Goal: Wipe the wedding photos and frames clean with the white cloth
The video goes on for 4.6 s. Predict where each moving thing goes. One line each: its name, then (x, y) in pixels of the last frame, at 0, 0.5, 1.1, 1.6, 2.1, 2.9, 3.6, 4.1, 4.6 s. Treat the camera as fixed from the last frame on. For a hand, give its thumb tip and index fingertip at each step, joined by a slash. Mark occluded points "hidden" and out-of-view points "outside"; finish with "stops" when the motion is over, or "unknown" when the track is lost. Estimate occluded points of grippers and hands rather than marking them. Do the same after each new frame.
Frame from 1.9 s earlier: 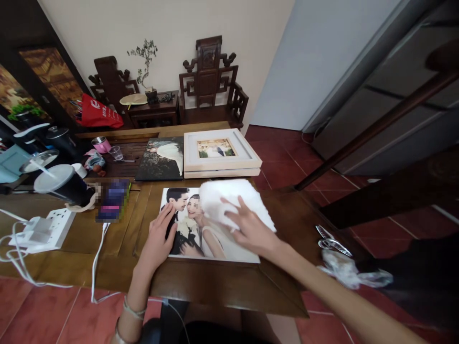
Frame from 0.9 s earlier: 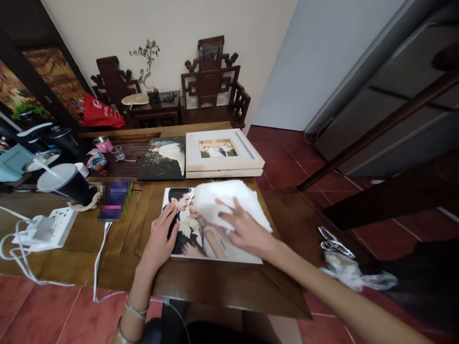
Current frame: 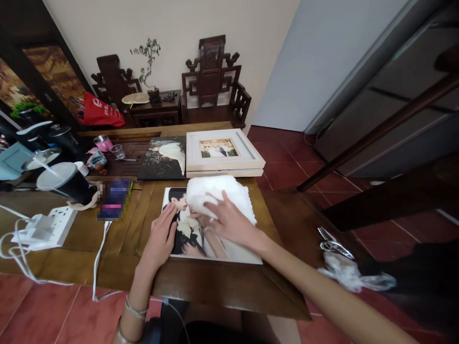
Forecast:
white cloth: (220, 199) (218, 231) (212, 219) (227, 213) (211, 248) (212, 193) (250, 239) (243, 200) (251, 243)
right hand: (213, 220)/(200, 216) (216, 264)/(197, 255) (208, 247)/(192, 237) (220, 237)/(205, 232) (217, 283)/(200, 285) (203, 204)/(194, 203) (258, 272)/(243, 276) (239, 215)/(231, 217) (258, 273)/(244, 274)

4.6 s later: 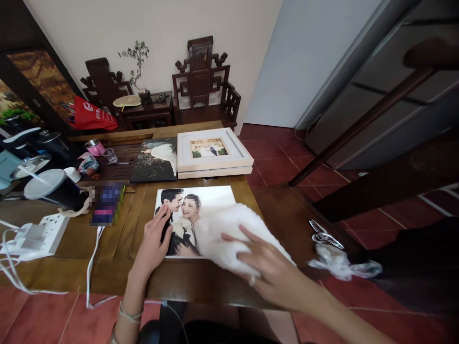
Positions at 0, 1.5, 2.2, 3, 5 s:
white cloth: (240, 240) (228, 254) (209, 208) (197, 192) hidden
right hand: (247, 270)/(234, 272) (230, 298)/(210, 293) (199, 232)/(187, 225) (185, 210)/(178, 207) unknown

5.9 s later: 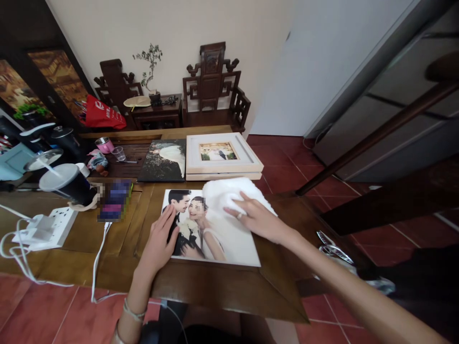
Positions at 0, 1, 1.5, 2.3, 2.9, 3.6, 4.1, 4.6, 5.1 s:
white cloth: (236, 199) (235, 194) (250, 261) (246, 271) (226, 202) (215, 198) (233, 260) (217, 203) (217, 248)
right hand: (230, 213)/(224, 213) (232, 205)/(226, 211) (266, 308)/(250, 310) (260, 316)/(246, 319) (215, 222)/(205, 217) (205, 214)/(195, 209) (226, 289)/(207, 282) (202, 222)/(194, 215) (217, 278)/(195, 267)

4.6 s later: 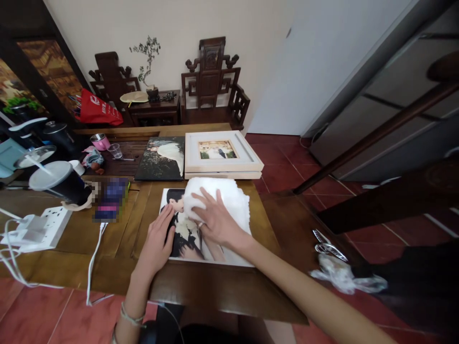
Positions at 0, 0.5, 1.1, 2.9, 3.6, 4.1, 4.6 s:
white cloth: (217, 203) (216, 250) (213, 230) (209, 196) (240, 209) (244, 243) (233, 204)
right hand: (201, 222)/(192, 215) (217, 281)/(194, 269) (209, 262)/(189, 252) (199, 203)/(191, 199) (241, 229)/(229, 231) (254, 277)/(234, 275) (234, 218)/(223, 221)

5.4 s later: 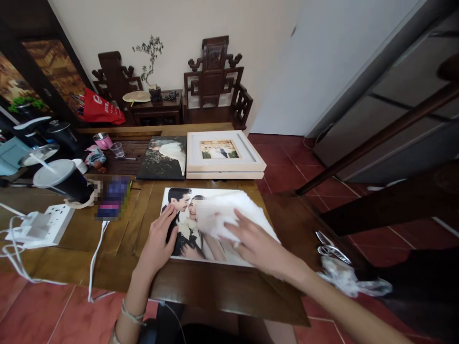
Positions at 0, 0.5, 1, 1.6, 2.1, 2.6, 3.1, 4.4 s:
white cloth: (235, 217) (227, 242) (212, 197) (219, 256) (200, 210) (226, 217) (197, 195) (241, 226)
left hand: (176, 227)/(179, 209) (176, 227)/(178, 209) (175, 228)/(179, 210) (174, 227)/(179, 210) (167, 227)/(171, 206) (175, 229)/(179, 209) stops
right hand: (239, 239)/(219, 235) (227, 273)/(205, 263) (205, 208)/(194, 204) (225, 289)/(207, 289) (192, 235)/(179, 228) (223, 234)/(213, 236) (185, 203)/(183, 211) (245, 255)/(229, 253)

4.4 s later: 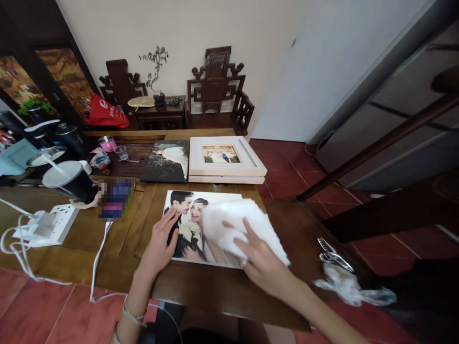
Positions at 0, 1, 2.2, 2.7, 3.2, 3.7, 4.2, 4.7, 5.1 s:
white cloth: (242, 229) (247, 260) (219, 216) (217, 252) (213, 202) (217, 263) (204, 215) (229, 218) (190, 196)
left hand: (177, 230)/(182, 214) (178, 230)/(182, 213) (176, 229)/(181, 211) (175, 229)/(181, 211) (175, 229)/(181, 212) (174, 229)/(180, 212) (171, 229)/(175, 208) (177, 230)/(182, 212) (177, 230)/(181, 214)
right hand: (247, 258)/(231, 256) (257, 302)/(237, 295) (214, 233)/(204, 232) (216, 288)/(193, 277) (202, 214)/(195, 211) (215, 301)/(192, 290) (196, 238)/(183, 230) (221, 229)/(210, 229) (174, 202)/(172, 203)

